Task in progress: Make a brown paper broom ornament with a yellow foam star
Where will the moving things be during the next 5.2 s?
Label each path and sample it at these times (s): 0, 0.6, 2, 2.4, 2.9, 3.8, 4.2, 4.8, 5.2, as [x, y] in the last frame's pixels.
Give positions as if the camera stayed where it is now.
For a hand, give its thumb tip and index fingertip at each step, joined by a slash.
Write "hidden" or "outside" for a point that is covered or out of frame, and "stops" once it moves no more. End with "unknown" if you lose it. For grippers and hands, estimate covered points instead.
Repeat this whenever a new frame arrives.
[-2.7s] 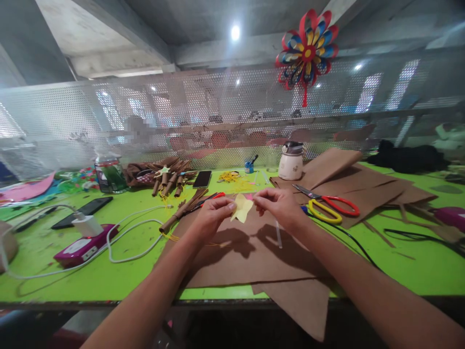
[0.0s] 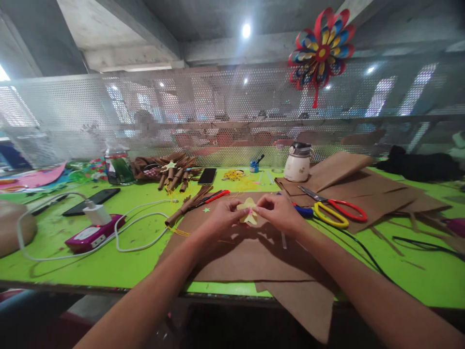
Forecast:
yellow foam star: [250, 211] [251, 213] [250, 214] [244, 215] [241, 222] [196, 182] [182, 216] [186, 199] [230, 193]
small pink star: [251, 210] [251, 212] [248, 215] [243, 216] [238, 222] [195, 183] [181, 217] [185, 199] [229, 193]
brown paper broom: [187, 207] [187, 207] [187, 207] [187, 207] [187, 207] [187, 207] [196, 200] [197, 183] [230, 173]
blue hot glue gun: [304, 211] [304, 211] [304, 211] [304, 211] [281, 206] [285, 201] [288, 188] [288, 187] [292, 181]
left hand: [254, 212]/[252, 214] [253, 211]/[249, 211] [246, 219]/[246, 217] [238, 223]/[244, 213] [233, 225]/[242, 214] [196, 189]/[193, 188] [179, 220]/[178, 219] [183, 202]/[181, 204] [221, 195]/[226, 197]
right hand: [255, 208]/[258, 212] [253, 210]/[255, 214] [249, 217]/[251, 221] [258, 203]/[263, 212] [284, 210]/[280, 208] [283, 209]/[288, 205] [287, 196]/[286, 198] [285, 196]/[285, 195] [286, 186]/[281, 185]

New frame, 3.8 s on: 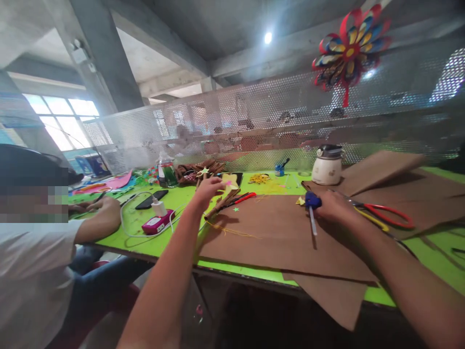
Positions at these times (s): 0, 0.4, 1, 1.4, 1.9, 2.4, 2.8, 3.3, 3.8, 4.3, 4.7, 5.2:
yellow foam star: [230, 182] [218, 211] [222, 196] [258, 192] [264, 200] stops
small pink star: [229, 183] [218, 211] [221, 196] [257, 192] [263, 200] stops
brown paper broom: [221, 205] [228, 198] [229, 183] [258, 175] [262, 183] stops
blue hot glue gun: [312, 202] [315, 189] [314, 187] [316, 181] [296, 190] stops
left hand: [230, 188]/[227, 188] [216, 213]/[215, 213] [220, 198]/[218, 200] [250, 193]/[254, 196] [256, 201]/[263, 203] stops
right hand: [311, 210]/[316, 206] [314, 197]/[314, 199] [312, 197]/[311, 195] [311, 187]/[306, 185] [285, 197]/[283, 203] [285, 197]/[284, 202] [285, 196]/[286, 203] stops

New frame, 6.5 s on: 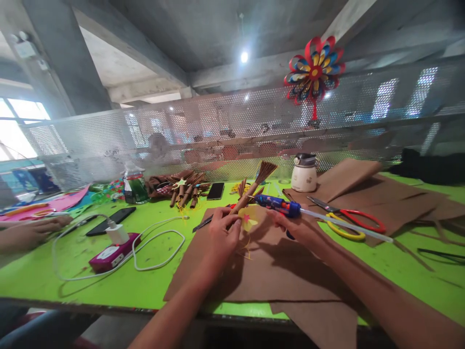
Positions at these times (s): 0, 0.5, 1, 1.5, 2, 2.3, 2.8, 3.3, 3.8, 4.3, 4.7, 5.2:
yellow foam star: [248, 218] [251, 219] [252, 220] [246, 216] [246, 217] [242, 216] [242, 215] [250, 221] [255, 216] [255, 207] [248, 209] [249, 213]
small pink star: [246, 218] [249, 219] [249, 219] [244, 216] [244, 217] [240, 215] [241, 214] [248, 221] [255, 216] [255, 206] [247, 209] [249, 213]
brown paper broom: [246, 198] [248, 199] [249, 200] [245, 197] [246, 196] [241, 194] [241, 193] [252, 199] [246, 202] [254, 199] [260, 197] [258, 196]
blue hot glue gun: [280, 207] [280, 207] [278, 208] [277, 210] [279, 209] [289, 199] [295, 206] [303, 215] [313, 225] stops
right hand: [269, 213]/[272, 220] [269, 212]/[272, 220] [267, 214]/[268, 218] [267, 217]/[268, 220] [268, 215]/[271, 221] [278, 203]/[281, 209] unknown

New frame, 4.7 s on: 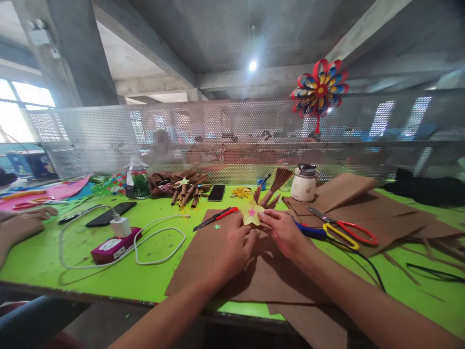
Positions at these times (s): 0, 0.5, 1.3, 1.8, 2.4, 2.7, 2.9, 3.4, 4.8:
yellow foam star: [252, 212] [254, 216] [270, 200] [266, 208] [265, 209] [265, 210] [264, 211] [264, 214] [260, 216]
small pink star: [251, 212] [254, 216] [271, 200] [266, 208] [265, 209] [265, 209] [264, 211] [265, 213] [260, 216]
brown paper broom: [264, 202] [262, 201] [263, 206] [265, 208] [264, 208] [264, 209] [264, 209] [263, 209] [260, 214]
left hand: [257, 231]/[262, 236] [263, 231]/[261, 230] [269, 231]/[265, 221] [271, 235]/[265, 223] [272, 236]/[264, 222] [270, 235]/[265, 223] [271, 235]/[265, 223] [270, 238]/[264, 225] [258, 222]/[258, 232]
right hand: [259, 214]/[258, 214] [261, 217]/[259, 219] [280, 202]/[279, 203] [273, 208]/[274, 211] [273, 209]/[276, 215] [272, 209]/[275, 214] [271, 211]/[274, 216] [269, 213]/[273, 219] [267, 218]/[271, 225]

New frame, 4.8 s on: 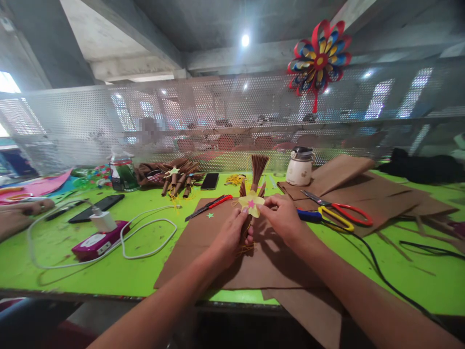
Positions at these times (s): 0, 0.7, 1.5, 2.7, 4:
right hand: [259, 205]/[263, 212] [261, 203]/[263, 207] [255, 212]/[247, 207] [252, 217]/[245, 208] [259, 201]/[261, 205]

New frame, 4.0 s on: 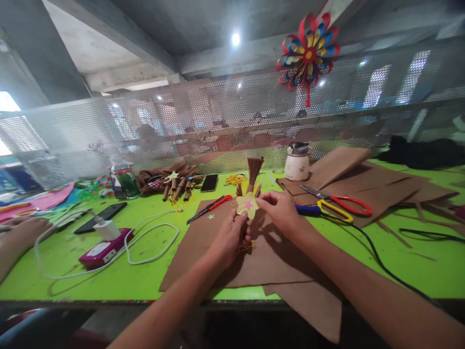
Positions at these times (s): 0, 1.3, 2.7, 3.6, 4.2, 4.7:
yellow foam star: [248, 205] [248, 202] [244, 197] [251, 201] [238, 194] [227, 191]
small pink star: [248, 205] hidden [242, 197] hidden hidden hidden
brown paper broom: [248, 202] [251, 200] [245, 193] [256, 197] [242, 192] [232, 189]
blue hot glue gun: [307, 209] [307, 209] [307, 209] [307, 209] [307, 209] [285, 207]
left hand: [251, 212]/[249, 217] [251, 213]/[253, 215] [244, 207]/[252, 214] [257, 220]/[256, 221] [244, 208]/[247, 216] [234, 204]/[242, 211]
right hand: [257, 199]/[259, 203] [250, 200]/[262, 199] [261, 191]/[264, 194] [265, 187]/[266, 189] [285, 185]/[292, 189] [295, 211]/[291, 205]

